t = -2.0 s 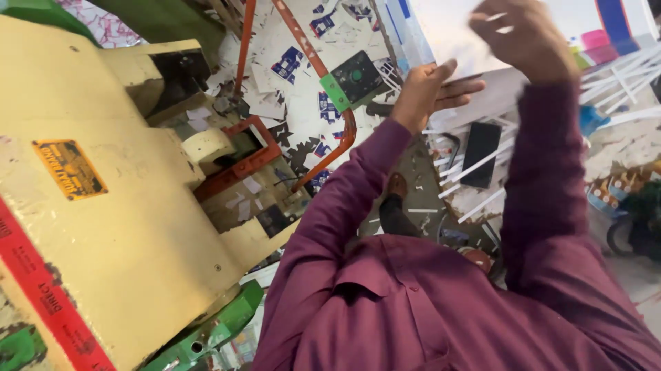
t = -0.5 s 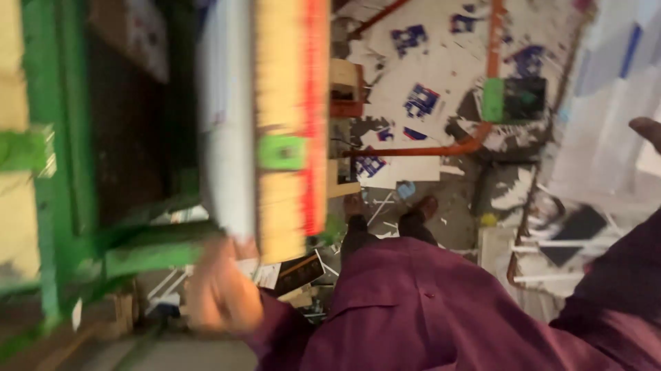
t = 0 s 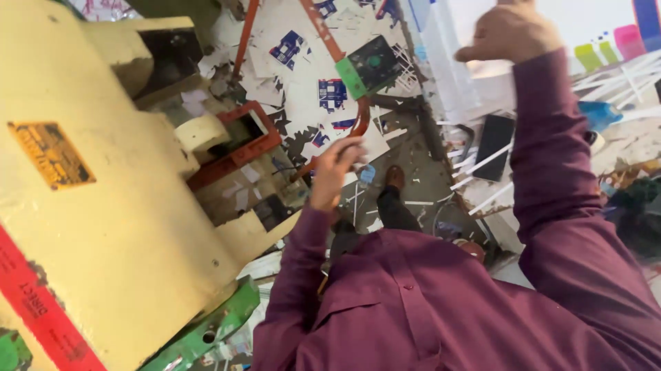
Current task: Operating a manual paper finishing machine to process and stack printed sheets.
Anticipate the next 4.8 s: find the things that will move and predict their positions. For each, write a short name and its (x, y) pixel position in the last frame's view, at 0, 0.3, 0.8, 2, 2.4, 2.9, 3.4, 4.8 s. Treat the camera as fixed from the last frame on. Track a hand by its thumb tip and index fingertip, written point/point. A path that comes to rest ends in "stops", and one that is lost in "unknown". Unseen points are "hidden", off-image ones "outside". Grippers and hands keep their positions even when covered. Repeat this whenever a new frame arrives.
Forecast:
white and blue printed sheet: (573, 21) (608, 15) (380, 83) hidden hidden hidden (112, 232) hidden
white and blue printed sheet: hidden hidden (504, 21) (504, 21) (555, 12) (481, 32) (213, 172) hidden
white and blue printed sheet: hidden hidden hidden hidden hidden (630, 7) (630, 7) (434, 25)
left hand: (353, 148)/(361, 141) (488, 74)/(497, 72) (303, 195)/(302, 169) (212, 313)/(214, 299) (390, 150)/(401, 141) (370, 124)/(387, 116) (189, 265)/(183, 243) (452, 185)/(476, 164)
right hand: (461, 61)/(484, 50) (479, 53)/(494, 37) (482, 175)/(488, 136) unknown

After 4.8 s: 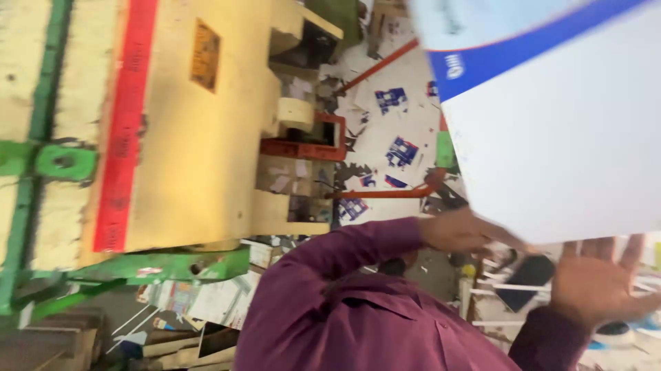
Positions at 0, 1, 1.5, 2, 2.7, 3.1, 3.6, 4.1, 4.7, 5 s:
white and blue printed sheet: (558, 113) (296, 84) (246, 104) hidden hidden (206, 102) (206, 102) hidden hidden hidden
white and blue printed sheet: hidden (561, 209) (561, 209) (561, 209) (655, 138) (497, 146) (292, 96) (226, 92) stops
white and blue printed sheet: hidden hidden hidden hidden hidden (626, 157) hidden hidden outside outside
left hand: (497, 243)/(528, 238) (214, 142)/(209, 120) (197, 163)/(197, 154) (295, 221)/(309, 214) (551, 169)/(557, 179) (368, 207)/(373, 182) (225, 159)/(214, 147) (170, 201)/(174, 187) (452, 208)/(460, 206) (620, 208)/(623, 214)
right hand: outside/(624, 240) (371, 167)/(374, 132) (311, 142)/(305, 121) (571, 206)/(600, 219) (647, 214)/outside (524, 269)/(538, 244) (340, 151)/(351, 122) (488, 161)/(505, 149) (576, 209)/(602, 212) (638, 198)/(649, 192)

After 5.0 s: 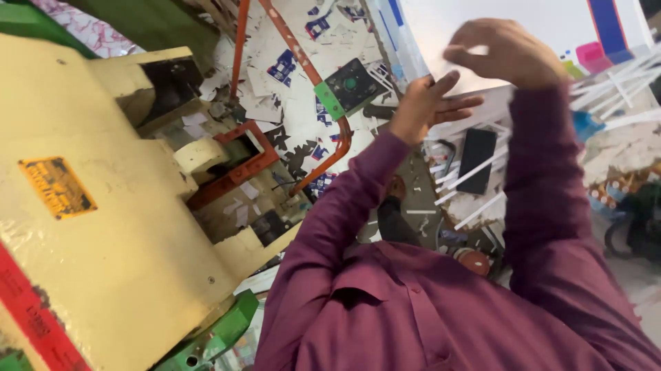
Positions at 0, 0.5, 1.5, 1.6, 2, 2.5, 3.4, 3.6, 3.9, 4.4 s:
white and blue printed sheet: (537, 23) (324, 128) outside hidden hidden hidden hidden hidden hidden hidden
white and blue printed sheet: hidden (430, 52) (430, 52) (430, 52) (543, 59) (462, 57) (167, 167) (159, 182) (120, 204) (120, 204)
white and blue printed sheet: hidden hidden hidden hidden hidden (595, 40) hidden hidden hidden (491, 10)
left hand: (447, 82)/(458, 81) (259, 252)/(247, 226) outside outside (334, 176)/(342, 168) (383, 116)/(400, 111) (163, 266)/(149, 260) (149, 287)/(139, 281) outside (353, 174)/(363, 168)
right hand: (451, 65)/(461, 51) (423, 205)/(428, 167) unknown

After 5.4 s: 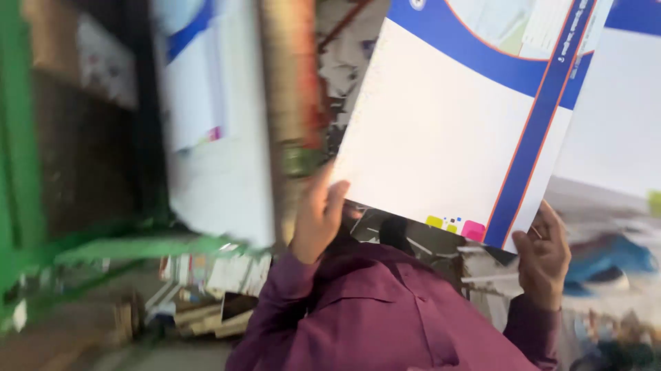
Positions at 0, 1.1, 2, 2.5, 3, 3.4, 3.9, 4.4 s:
white and blue printed sheet: (470, 108) hidden hidden (195, 109) hidden hidden hidden hidden
white and blue printed sheet: (620, 103) (620, 103) (581, 133) (398, 89) (264, 75) hidden hidden hidden
white and blue printed sheet: hidden hidden (563, 149) (563, 149) (563, 149) (563, 149) outside outside
left hand: (342, 175)/(342, 152) (194, 209)/(199, 201) (516, 150)/(531, 153) (269, 193)/(263, 164) (187, 140)/(187, 133) (180, 284)/(193, 275) (456, 197)/(466, 193) (558, 162)/(549, 175)
right hand: (515, 228)/(536, 196) (537, 157)/(569, 156) (647, 208)/outside (444, 197)/(459, 160) (299, 134)/(296, 109) (568, 180)/(607, 177) (570, 170)/(588, 169) outside

